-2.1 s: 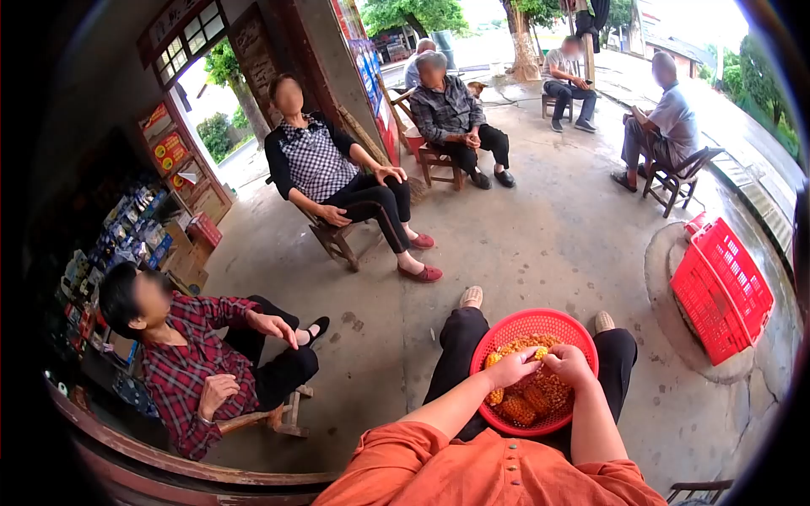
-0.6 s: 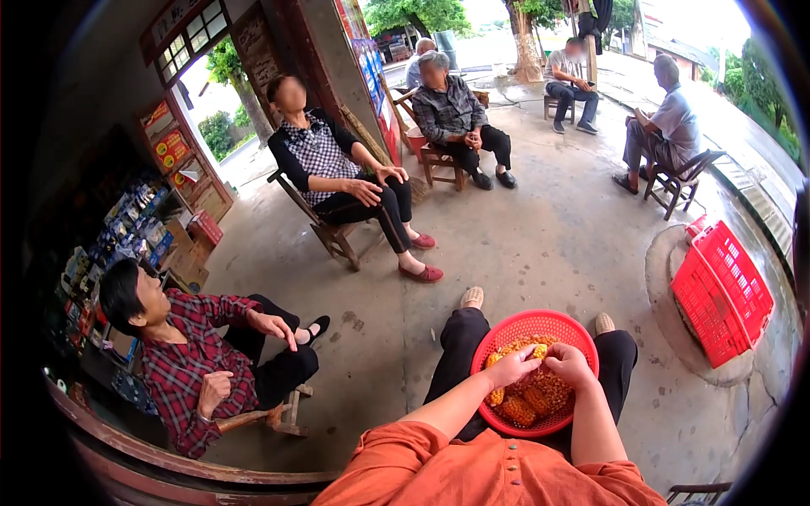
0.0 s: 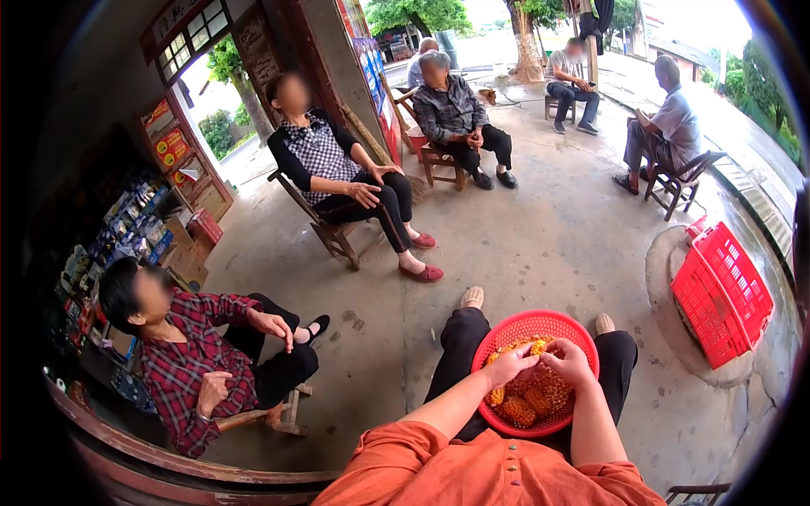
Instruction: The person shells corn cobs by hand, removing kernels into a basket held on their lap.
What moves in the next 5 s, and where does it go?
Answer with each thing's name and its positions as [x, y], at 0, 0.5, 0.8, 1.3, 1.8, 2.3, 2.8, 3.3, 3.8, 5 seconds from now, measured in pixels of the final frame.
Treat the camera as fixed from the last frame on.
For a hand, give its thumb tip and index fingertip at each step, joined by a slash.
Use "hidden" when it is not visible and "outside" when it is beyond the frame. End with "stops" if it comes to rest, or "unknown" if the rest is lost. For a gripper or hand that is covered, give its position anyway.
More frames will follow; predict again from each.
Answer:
left hand: [538, 357]/[546, 345] [536, 353]/[543, 342] [534, 352]/[537, 340] [526, 348]/[532, 334] [531, 346]/[534, 336] [528, 353]/[537, 340] [536, 350]/[540, 341] [538, 360]/[545, 350] [538, 363]/[547, 354] [536, 356]/[544, 343]

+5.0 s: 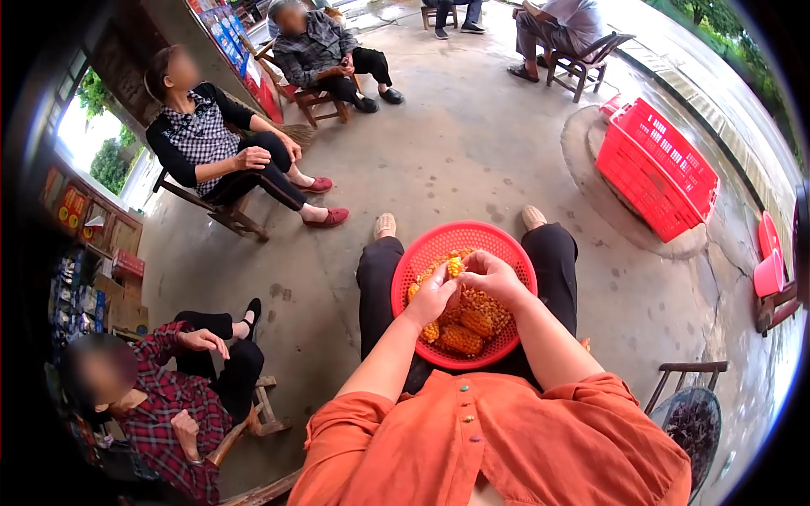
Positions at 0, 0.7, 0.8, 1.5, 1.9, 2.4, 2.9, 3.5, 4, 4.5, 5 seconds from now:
mostly shelled corn cob: [454, 275] [457, 282] [455, 278] [440, 266] [442, 267] [447, 268] stops
left hand: [457, 279]/[462, 261] [459, 287]/[466, 266] [459, 282]/[462, 261] [440, 266]/[441, 256] [439, 264]/[444, 257] [445, 269]/[451, 258] stops
right hand: [462, 274]/[462, 264] [474, 278]/[469, 268] [472, 277]/[468, 266] [445, 290]/[450, 291] [447, 291]/[454, 288] [448, 290]/[454, 290] [447, 291]/[454, 293] [459, 285]/[463, 282] [456, 287]/[459, 286] [459, 281]/[457, 287] [468, 266]/[470, 268]

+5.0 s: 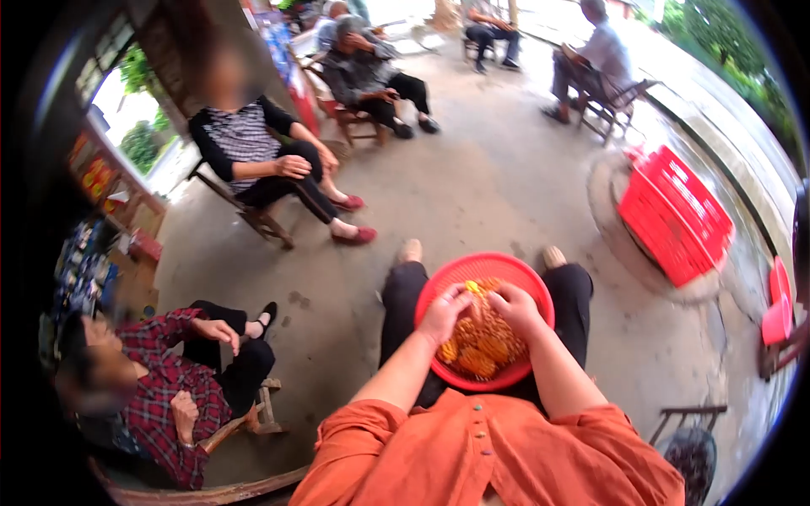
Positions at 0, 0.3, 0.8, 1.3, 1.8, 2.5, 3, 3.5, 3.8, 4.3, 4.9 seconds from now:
right hand: [491, 294]/[492, 297] [488, 297]/[489, 295] [491, 302]/[491, 301] [487, 298]/[489, 296] [479, 309]/[482, 300] [474, 317]/[483, 306] [481, 308]/[480, 304] [478, 316]/[484, 304] [478, 311]/[477, 308] [478, 313]/[478, 305] [485, 298]/[489, 297]

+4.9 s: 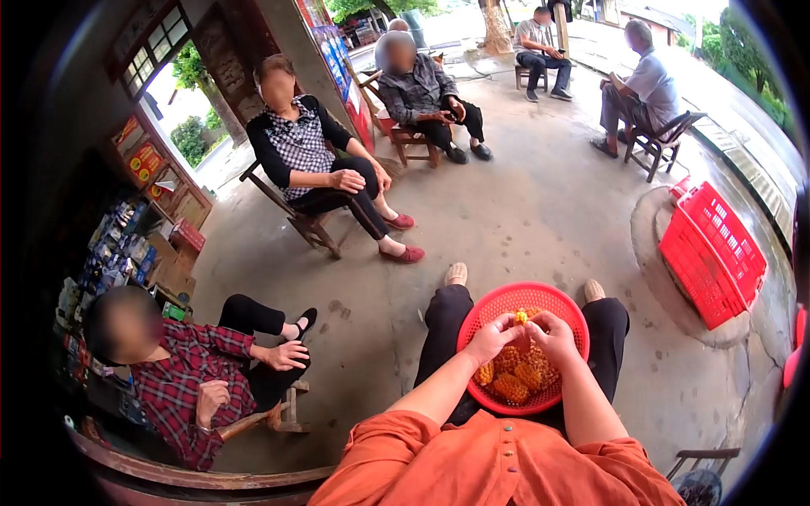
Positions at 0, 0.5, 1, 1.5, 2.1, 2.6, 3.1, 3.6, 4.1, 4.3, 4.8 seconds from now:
mostly shelled corn cob: [521, 328] [523, 336] [521, 335] [522, 340] [515, 335] [516, 346] hidden hidden hidden hidden hidden
yellow corn cob piece: [528, 376] [528, 376] [528, 376] [528, 376] [528, 376] [532, 361] [536, 346] [532, 329] [523, 356] stops
left hand: [521, 326]/[526, 319] [525, 330]/[529, 326] [521, 327]/[528, 323] [525, 332]/[532, 328] [513, 328]/[519, 323] [523, 339]/[528, 338] [507, 338]/[513, 340] [519, 342]/[517, 326] [516, 355]/[518, 341] stops
right hand: [527, 326]/[531, 326] [530, 328]/[535, 327] [533, 323]/[536, 324] [536, 328]/[538, 327] [537, 336]/[540, 332] [527, 337]/[529, 335] [530, 340]/[529, 341] [543, 346]/[537, 329] [521, 365]/[527, 356] stops

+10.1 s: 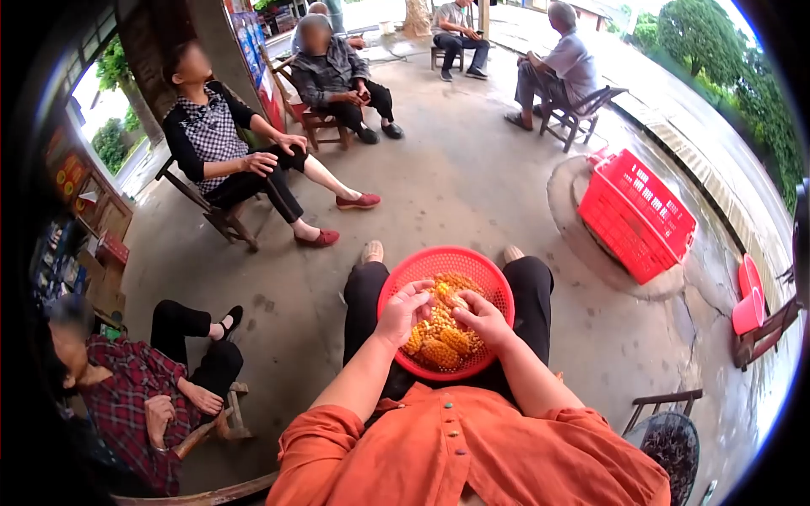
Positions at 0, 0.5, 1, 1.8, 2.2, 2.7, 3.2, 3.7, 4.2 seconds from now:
yellow corn cob piece: [448, 299] [442, 306] [440, 308] [440, 313] [442, 312] [442, 312] [446, 306] [443, 315] [442, 314]
left hand: [426, 293]/[432, 283] [435, 301]/[436, 292] [431, 308]/[436, 297] [431, 298]/[438, 299] [431, 300]/[439, 301] [432, 305]/[439, 299] [441, 307]/[443, 292] [439, 306]/[445, 309] [434, 302]/[443, 306]
right hand: [456, 309]/[453, 297] [447, 319]/[448, 302] [443, 323]/[446, 306] [445, 322]/[449, 315] [446, 325]/[447, 312] [446, 327]/[447, 313] [450, 317]/[448, 314] [445, 327]/[446, 322] [446, 328]/[445, 323]

